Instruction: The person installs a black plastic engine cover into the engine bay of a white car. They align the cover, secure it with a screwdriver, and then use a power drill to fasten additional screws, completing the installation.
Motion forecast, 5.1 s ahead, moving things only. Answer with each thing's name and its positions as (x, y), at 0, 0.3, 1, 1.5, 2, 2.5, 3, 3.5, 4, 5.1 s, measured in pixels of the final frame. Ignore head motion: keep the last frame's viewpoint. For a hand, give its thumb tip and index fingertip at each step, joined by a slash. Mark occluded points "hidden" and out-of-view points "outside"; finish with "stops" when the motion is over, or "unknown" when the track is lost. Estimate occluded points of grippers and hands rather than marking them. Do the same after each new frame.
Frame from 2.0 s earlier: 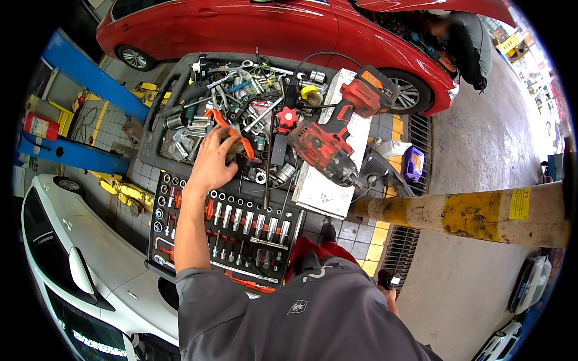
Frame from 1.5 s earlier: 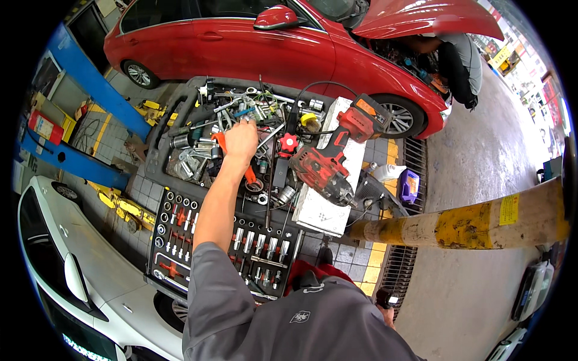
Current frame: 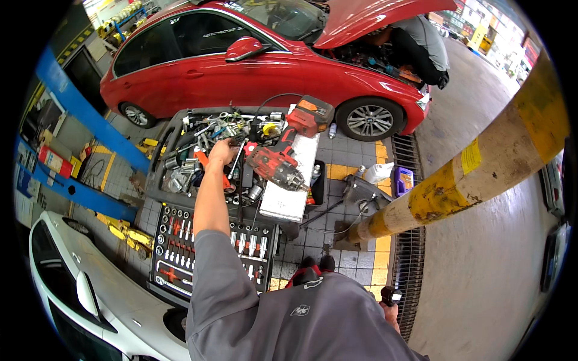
black cordless impact driver: (390, 296) (379, 301) (406, 306) (433, 357) outside outside hidden hidden hidden hidden
metal socket bit: (235, 142) (265, 169) (372, 263) (436, 315) outside hidden hidden hidden hidden hidden
left hand: (239, 148)/(236, 143) (229, 150)/(229, 144) (337, 173)/(328, 156) (435, 322)/(437, 315) outside outside unknown
right hand: (381, 303)/(383, 303) (371, 307)/(376, 307) (395, 313)/(398, 311) (425, 360)/(430, 357) outside outside unknown

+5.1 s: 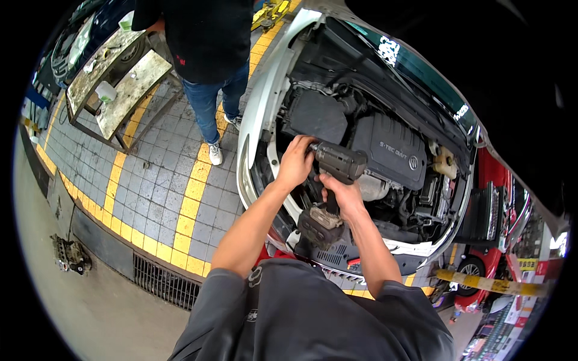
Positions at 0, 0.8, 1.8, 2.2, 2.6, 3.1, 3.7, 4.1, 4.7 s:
black cordless impact driver: (334, 183) (308, 127) (304, 123) (304, 124) (304, 125) (302, 126) (306, 129) (320, 153) (345, 255)
metal socket bit: (312, 146) hidden hidden hidden hidden hidden hidden (292, 123) (323, 201)
left hand: (312, 156)/(314, 140) (296, 127)/(295, 117) (287, 117)/(286, 108) (285, 116)/(286, 113) (286, 118)/(285, 117) (286, 119)/(283, 116) (292, 123)/(285, 114) (291, 127)/(290, 120) (313, 200)/(325, 192)
right hand: (323, 176)/(322, 172) (295, 116)/(299, 121) (291, 119)/(295, 123) (291, 118)/(296, 123) (293, 119)/(297, 125) (290, 117)/(292, 123) (294, 119)/(294, 124) (307, 144)/(305, 145) (335, 252)/(334, 240)

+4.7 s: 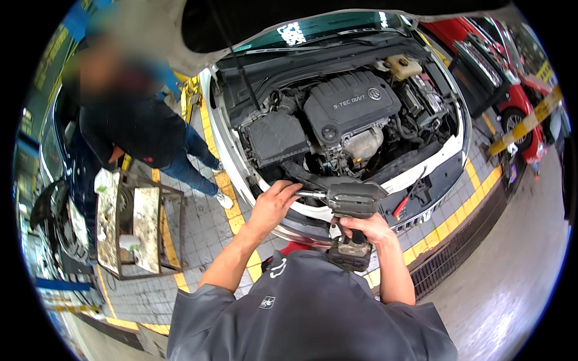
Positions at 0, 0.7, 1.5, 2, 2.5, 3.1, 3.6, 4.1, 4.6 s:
black cordless impact driver: (354, 217) (370, 272) (364, 279) (368, 266) (366, 270) (381, 261) (420, 209) (437, 182) (435, 182)
metal socket bit: (305, 193) (356, 226) (353, 232) (354, 223) (357, 226) (381, 216) (417, 175) (426, 156) (423, 157)
left hand: (298, 198)/(300, 186) (235, 92)/(233, 92) (227, 110)/(230, 118) (247, 149)/(257, 165) (250, 150)/(253, 165) (249, 151)/(255, 164) (246, 152)/(254, 172) (238, 157)/(240, 171) (238, 156)/(242, 172)
right hand: (342, 222)/(338, 213) (358, 273)/(367, 262) (352, 275)/(357, 268) (359, 264)/(364, 254) (359, 267)/(364, 258) (375, 253)/(381, 246) (425, 197)/(420, 200) (445, 172)/(436, 176) (442, 172)/(433, 176)

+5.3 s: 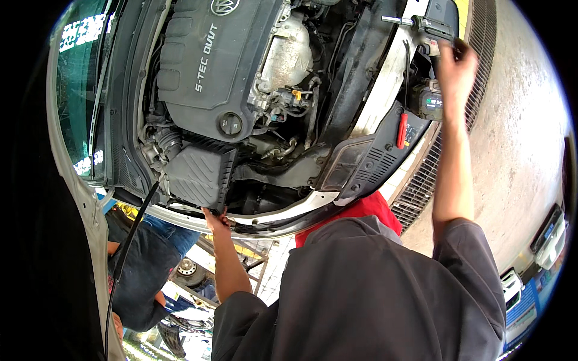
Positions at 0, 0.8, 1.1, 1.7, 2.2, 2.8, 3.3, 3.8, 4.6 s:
black plastic air intake duct: (307, 167) (334, 154) (336, 156) (336, 158) (339, 171) (343, 175) (343, 161) (342, 166) (344, 170)
left hand: (199, 208)/(221, 207) (205, 203)/(224, 212) (204, 205)/(222, 213) (200, 207)/(220, 205) (200, 207)/(220, 206) (202, 207)/(221, 209) (207, 212)/(224, 210) (242, 185)/(249, 183) (247, 166)/(250, 163)
right hand: (436, 39)/(453, 43) (262, 167)/(258, 154) (259, 169)/(257, 159) (255, 169)/(255, 160) (260, 174)/(257, 162) (263, 181)/(260, 167) (267, 183)/(257, 159) (264, 179)/(260, 158) (265, 185)/(263, 158)

